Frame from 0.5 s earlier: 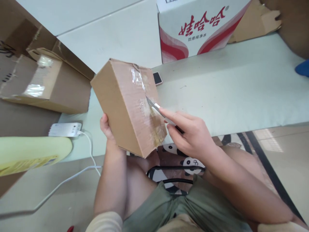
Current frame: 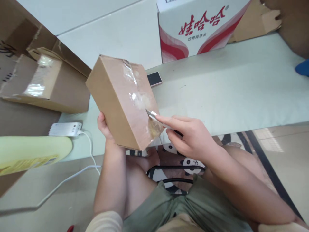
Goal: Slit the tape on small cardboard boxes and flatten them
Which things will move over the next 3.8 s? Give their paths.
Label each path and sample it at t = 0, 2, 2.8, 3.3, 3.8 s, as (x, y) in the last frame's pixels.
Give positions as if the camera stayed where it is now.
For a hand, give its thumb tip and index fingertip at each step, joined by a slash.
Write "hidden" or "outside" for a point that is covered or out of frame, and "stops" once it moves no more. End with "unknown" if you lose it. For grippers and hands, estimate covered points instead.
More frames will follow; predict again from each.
small brown cardboard box: (125, 102) (153, 107) (142, 99) (144, 99) (150, 100)
white utility knife: (163, 122) (172, 99) stops
left hand: (99, 110)/(118, 101) (129, 123)/(131, 100) (123, 109)/(114, 103) (118, 110)/(125, 107) (122, 118)/(124, 113)
right hand: (170, 129)/(153, 118) (172, 119)/(171, 103) (168, 125)/(164, 102) (170, 124)/(177, 90) (170, 123)/(176, 93)

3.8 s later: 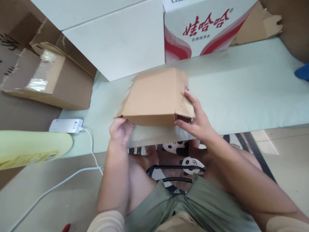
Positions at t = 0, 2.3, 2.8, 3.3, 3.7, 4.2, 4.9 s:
small brown cardboard box: (154, 98) hidden (148, 111) (147, 93) (154, 93) outside (249, 26)

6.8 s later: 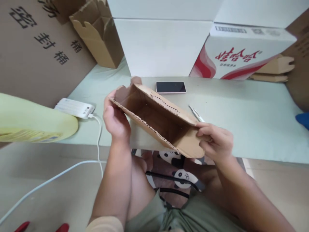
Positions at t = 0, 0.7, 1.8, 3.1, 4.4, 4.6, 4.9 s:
small cardboard box with black scribbles: (154, 120) (164, 121) (158, 87) (173, 111) (188, 118) (182, 121) (180, 139)
white utility knife: (196, 114) (196, 114) (196, 114) (199, 117) (219, 123) (217, 126) (221, 136)
left hand: (108, 105)/(119, 91) (138, 104)/(131, 96) (132, 99)/(140, 105) (171, 122)/(174, 112) (184, 138)/(188, 121) (174, 119)/(170, 98) (172, 118)/(169, 103)
right hand: (204, 140)/(199, 142) (195, 130)/(203, 112) (196, 142)/(194, 117) (201, 127)/(200, 116) (207, 126)/(207, 120) (204, 132)/(205, 127) (204, 144)/(212, 138)

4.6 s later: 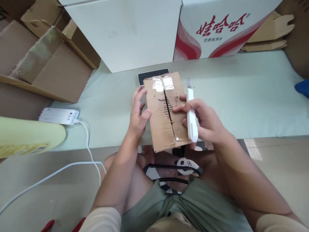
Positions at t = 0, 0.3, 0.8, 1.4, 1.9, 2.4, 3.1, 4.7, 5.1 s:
small cardboard box with black scribbles: (168, 111) (168, 131) (177, 145) (179, 144) (180, 145) (177, 142) (170, 130) (172, 128) (171, 128)
white utility knife: (192, 113) (193, 124) (208, 132) (204, 131) (206, 137) (206, 126) (205, 114) (240, 131) (232, 145)
left hand: (150, 113)/(146, 90) (146, 112)/(143, 96) (156, 123)/(163, 109) (155, 122)/(163, 109) (156, 122)/(163, 109) (152, 119)/(158, 108) (139, 110)/(136, 98) (166, 137)/(180, 137) (174, 143)/(178, 135)
right hand: (181, 122)/(181, 115) (179, 135)/(186, 127) (195, 136)/(180, 110) (184, 127)/(173, 117) (179, 127)/(178, 125) unknown

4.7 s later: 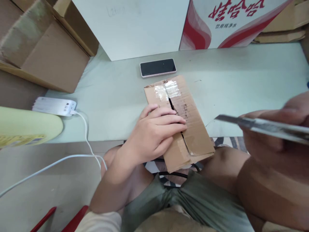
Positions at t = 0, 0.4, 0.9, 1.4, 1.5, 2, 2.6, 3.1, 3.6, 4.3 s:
white utility knife: (268, 128) (252, 143) (251, 142) (252, 145) (253, 145) (254, 143) (255, 146) (256, 147) (256, 150) (262, 150)
left hand: (171, 132)/(187, 132) (180, 138)/(185, 130) stops

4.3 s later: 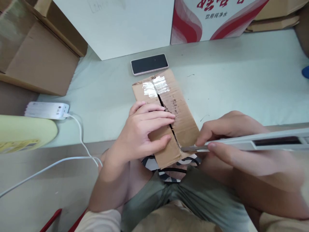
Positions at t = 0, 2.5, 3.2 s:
small cardboard box with black scribbles: (166, 117) (159, 92) (157, 92)
left hand: (170, 134)/(175, 125) (117, 108)/(115, 102) (118, 97)/(119, 103)
right hand: (200, 142)/(204, 157) (194, 95)/(183, 93) (184, 104)/(187, 84)

